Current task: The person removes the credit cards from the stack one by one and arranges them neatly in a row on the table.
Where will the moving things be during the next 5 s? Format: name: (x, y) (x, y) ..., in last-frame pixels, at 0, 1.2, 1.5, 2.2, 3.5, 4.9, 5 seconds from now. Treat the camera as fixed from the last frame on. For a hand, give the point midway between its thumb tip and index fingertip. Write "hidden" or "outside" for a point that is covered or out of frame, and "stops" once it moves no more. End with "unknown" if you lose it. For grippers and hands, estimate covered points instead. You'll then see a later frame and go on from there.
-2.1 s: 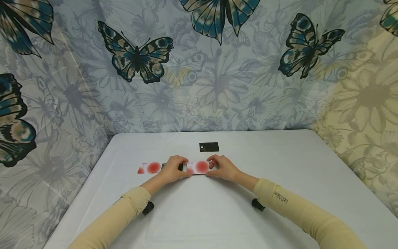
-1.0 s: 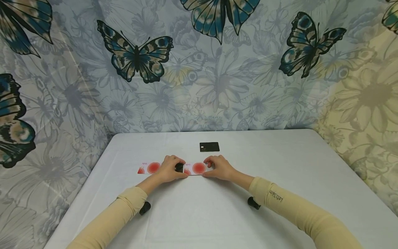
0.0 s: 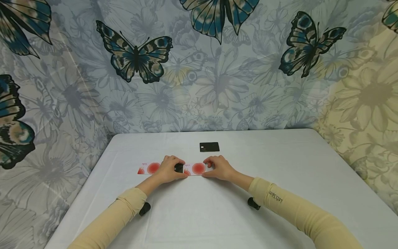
left hand: (191, 171) (197, 170) (201, 169) (209, 160) (208, 149) stops
right hand: (208, 170) (210, 170) (211, 170) (217, 164) (223, 150) stops

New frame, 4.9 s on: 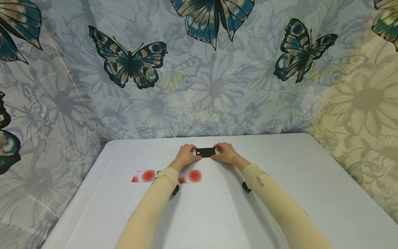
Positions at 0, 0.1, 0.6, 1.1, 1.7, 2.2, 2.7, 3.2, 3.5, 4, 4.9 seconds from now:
plain black credit card: (205, 152) (205, 152) (206, 152) (205, 150) (205, 152) (207, 157) (209, 163) (212, 168) (214, 171) (215, 174) (214, 175)
left hand: (204, 153) (204, 154) (204, 152) (203, 150) (203, 153) (205, 158) (207, 164) (209, 170) (211, 173) stops
right hand: (218, 152) (218, 152) (218, 152) (217, 149) (219, 152) (221, 157) (223, 163) (226, 169) (228, 172) (229, 174) (228, 175)

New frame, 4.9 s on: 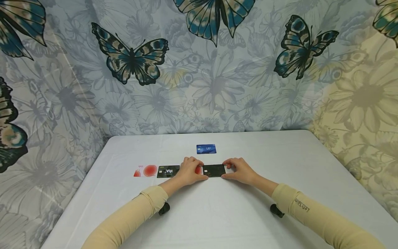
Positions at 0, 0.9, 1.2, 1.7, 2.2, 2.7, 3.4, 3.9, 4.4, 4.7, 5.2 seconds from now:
left hand: (211, 172) (211, 172) (212, 171) (210, 164) (207, 155) (205, 150) stops
right hand: (228, 171) (228, 171) (227, 170) (222, 165) (217, 159) (218, 151) (218, 149) stops

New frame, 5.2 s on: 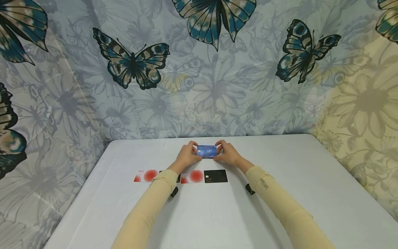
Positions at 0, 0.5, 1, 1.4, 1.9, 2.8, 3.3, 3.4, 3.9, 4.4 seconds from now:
blue VIP card: (206, 151) (206, 152) (208, 156) (210, 161) (214, 169) (225, 175) (233, 175) (235, 175) stops
left hand: (205, 152) (204, 152) (205, 157) (207, 163) (210, 171) (222, 177) (230, 177) (232, 177) (236, 177) (236, 177)
right hand: (221, 152) (220, 152) (222, 157) (225, 162) (228, 170) (239, 176) (248, 175) (250, 175) (254, 175) (253, 175)

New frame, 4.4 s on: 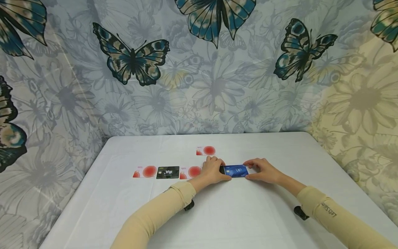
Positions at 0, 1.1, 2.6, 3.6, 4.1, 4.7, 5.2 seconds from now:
left hand: (234, 173) (227, 168) (202, 159) (202, 152) stops
right hand: (251, 171) (238, 167) (217, 159) (218, 150) stops

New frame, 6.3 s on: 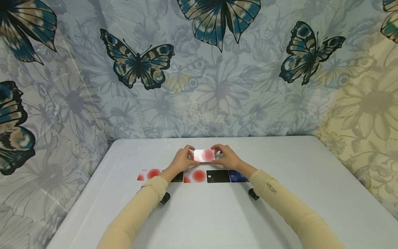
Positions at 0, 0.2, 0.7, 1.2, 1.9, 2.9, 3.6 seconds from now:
white card with red circle: (204, 156) (204, 157) (208, 165) (213, 173) (229, 178) (256, 176) (264, 174)
left hand: (202, 157) (202, 159) (205, 166) (210, 175) (226, 179) (254, 179) (262, 176)
right hand: (217, 156) (217, 159) (221, 166) (226, 175) (241, 179) (270, 177) (278, 174)

